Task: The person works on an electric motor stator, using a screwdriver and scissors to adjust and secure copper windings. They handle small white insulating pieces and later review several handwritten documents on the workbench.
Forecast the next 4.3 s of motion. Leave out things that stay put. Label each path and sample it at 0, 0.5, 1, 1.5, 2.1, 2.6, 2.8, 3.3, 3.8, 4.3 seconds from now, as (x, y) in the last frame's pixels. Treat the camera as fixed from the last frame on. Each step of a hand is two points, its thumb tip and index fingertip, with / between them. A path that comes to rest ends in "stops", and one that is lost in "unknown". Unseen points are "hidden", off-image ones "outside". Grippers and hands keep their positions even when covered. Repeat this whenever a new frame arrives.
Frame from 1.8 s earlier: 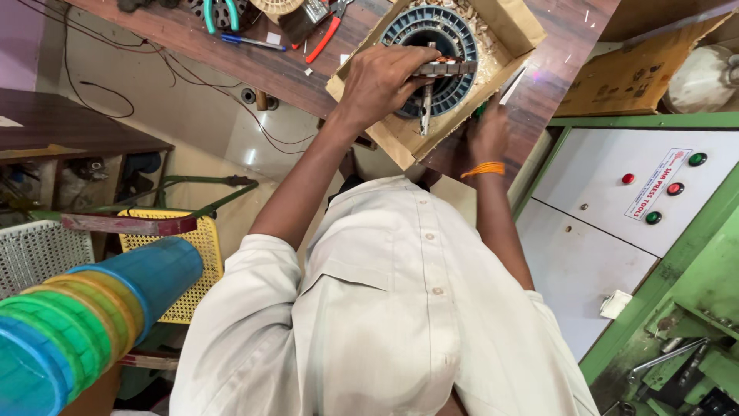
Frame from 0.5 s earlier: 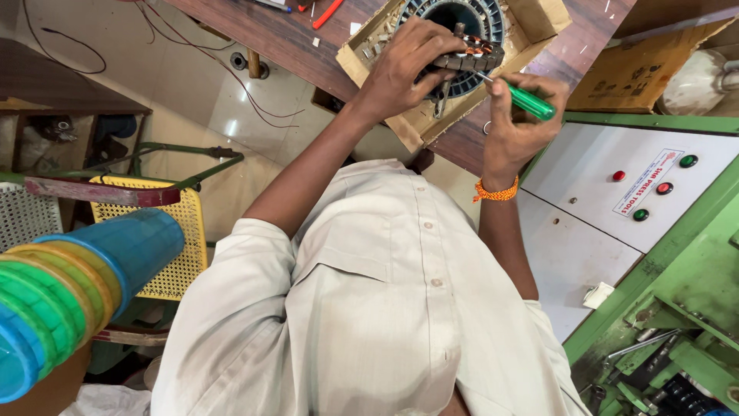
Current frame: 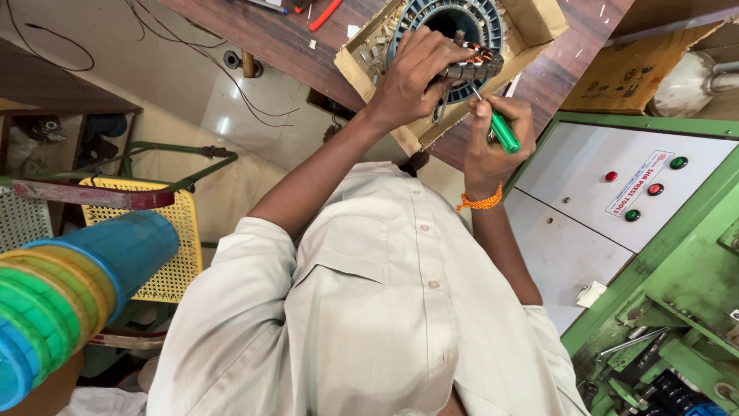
copper-wound motor stator with shaft: (465, 66) (467, 66) (465, 63) (465, 66) (472, 54) (464, 35) (461, 34) (465, 37) stops
green-handled screwdriver: (497, 120) (501, 107) (528, 86) (517, 68) (609, 97) (537, 43) (527, 35) (534, 48) (552, 56) (542, 53)
left hand: (451, 79)/(471, 49) (453, 82)/(472, 46) (449, 83)/(467, 47) (457, 84)/(479, 53) (464, 66)/(478, 37) (460, 53)/(469, 19) (463, 52)/(474, 16) (470, 46)/(483, 13) (462, 51)/(470, 17) (461, 51)/(473, 18)
right hand: (484, 96)/(492, 98) (488, 100)/(503, 95) (504, 79)/(518, 73) (494, 66)/(504, 56) (616, 89)/(604, 81) (517, 33)/(525, 27) (508, 25)/(518, 19) (512, 33)/(516, 36) (550, 46)/(547, 41) (526, 44)/(531, 38)

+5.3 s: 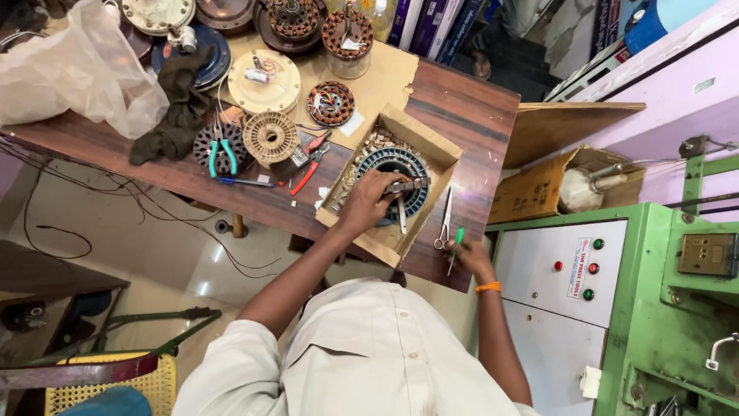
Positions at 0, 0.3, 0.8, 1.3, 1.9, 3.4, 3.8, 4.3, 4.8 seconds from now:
green-handled screwdriver: (456, 246) (439, 224) hidden hidden hidden hidden hidden hidden hidden
steel scissors: (446, 222) (446, 222) (446, 222) (396, 240) (385, 248) (470, 272) (453, 283) (373, 263) (372, 257)
small white insulating piece: (322, 193) (322, 193) (322, 193) (322, 193) (322, 193) (316, 208) (365, 214) (389, 232) (387, 233)
left hand: (391, 196)/(402, 178) (389, 191)/(402, 171) (280, 185)/(295, 182) (316, 212)/(318, 195) (324, 228)/(318, 204) (315, 212)/(319, 202) (362, 213)/(366, 203) (388, 228)/(390, 224) (386, 227)/(388, 226)
right hand: (445, 233)/(447, 243) (431, 214)/(431, 222) (442, 238)/(451, 234) (452, 243)/(459, 237) (448, 270)/(453, 255) (451, 278)/(459, 273) (427, 305)/(436, 288) (372, 328)/(371, 295) (374, 318)/(374, 294)

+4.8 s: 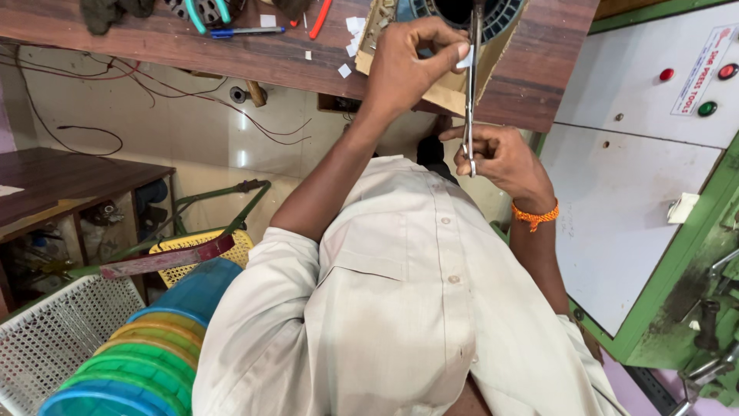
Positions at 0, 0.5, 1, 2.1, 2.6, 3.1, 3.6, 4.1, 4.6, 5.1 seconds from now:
steel scissors: (471, 98) (503, 89) (467, 98) (527, 67) (535, 76) stops
small white insulating piece: (465, 57) (467, 39) (463, 42) (420, 52) (427, 85) (484, 100) hidden hidden hidden hidden
left hand: (462, 47)/(464, 45) (459, 37)/(454, 27) (458, 35)/(461, 30) (413, 51)/(408, 47) (415, 95)/(425, 91) (471, 107)/(481, 108) outside outside/(493, 3) (491, 7)/(478, 16) outside/(474, 16)
right hand: (452, 170)/(446, 142) (462, 154)/(459, 121) (446, 169)/(439, 133) (507, 101)/(524, 87) outside unknown

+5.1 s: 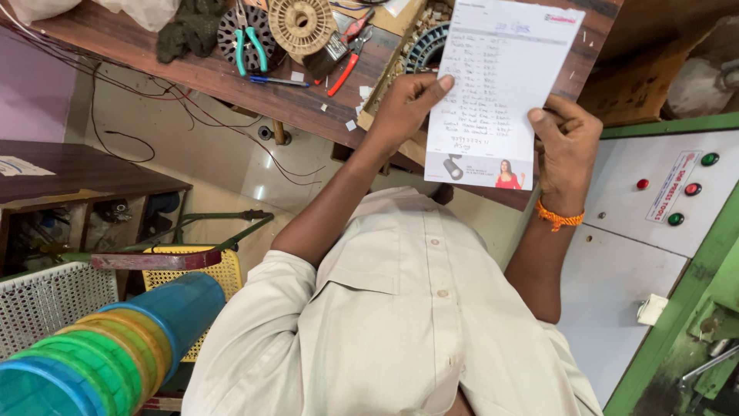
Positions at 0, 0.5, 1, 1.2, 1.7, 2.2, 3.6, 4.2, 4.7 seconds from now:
handwritten LED lights price sheet: (499, 95) (484, 96) (483, 98) (459, 76) (411, 99) (433, 74) (382, 118) (411, 97) (428, 117)
stack of handwritten papers: hidden hidden hidden hidden hidden hidden outside (588, 62) (481, 172)
left hand: (451, 82)/(453, 103) (438, 85)/(442, 100) (431, 95)/(436, 94) (412, 79)/(416, 78) (371, 89)/(372, 88) (375, 67)/(378, 59) (336, 101)/(340, 97) (361, 81)/(363, 77) (415, 95)/(416, 103)
right hand: (532, 108)/(532, 96) (522, 110)/(524, 92) (529, 107)/(529, 93) (569, 89)/(553, 80) outside (513, 70)/(494, 62) (703, 5)/outside (591, 97)/(597, 76) (475, 138)/(468, 112)

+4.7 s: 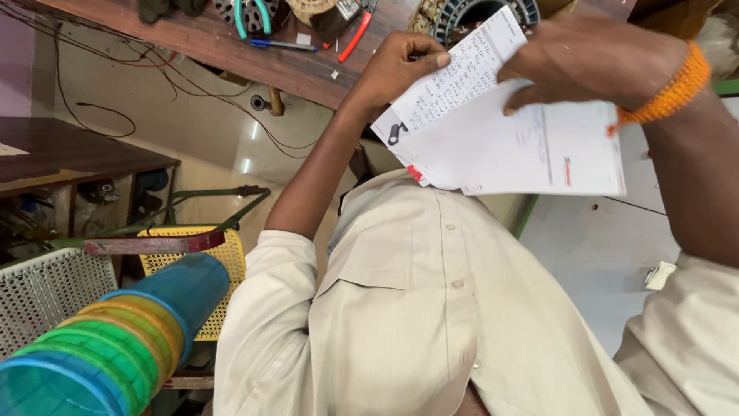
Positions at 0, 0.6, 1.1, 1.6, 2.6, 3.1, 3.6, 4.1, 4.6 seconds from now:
stack of handwritten papers: (520, 144) (475, 75) (484, 89) (455, 115) (575, 118) (431, 60) (384, 66) (371, 71) (393, 98)
left hand: (446, 60)/(445, 69) (432, 87)/(428, 73) (430, 107)/(431, 89) (393, 103)/(408, 102) (376, 76)/(377, 71) (357, 57)/(367, 63) (325, 64)/(337, 61) (320, 59)/(338, 58) (391, 69)/(388, 58)
right hand: (516, 108)/(507, 79) (532, 0)/outside (564, 121)/(534, 88) (466, 146)/(467, 132) (559, 141)/(556, 124) (443, 73)/(447, 54) (409, 68)/(424, 42) (559, 57)/(553, 37) (465, 78)/(483, 46)

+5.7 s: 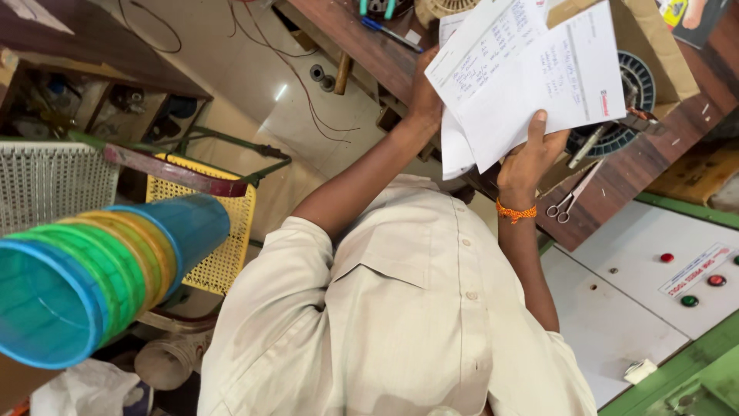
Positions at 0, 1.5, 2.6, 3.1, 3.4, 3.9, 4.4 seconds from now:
stack of handwritten papers: (514, 81) (516, 80) (515, 110) (503, 108) (492, 71) (494, 64) (487, 82)
left hand: (458, 43)/(475, 40) (478, 60)/(475, 68) (490, 84)/(484, 95) (481, 85)/(478, 91) (462, 52)/(471, 53) (457, 48)/(467, 40) (440, 17)/(477, 9)
right hand: (539, 111)/(559, 94) (565, 108)/(559, 89) (541, 82)/(525, 66) (541, 72)/(530, 63) (580, 108)/(583, 109) (533, 98)/(537, 100) (525, 112)/(528, 113)

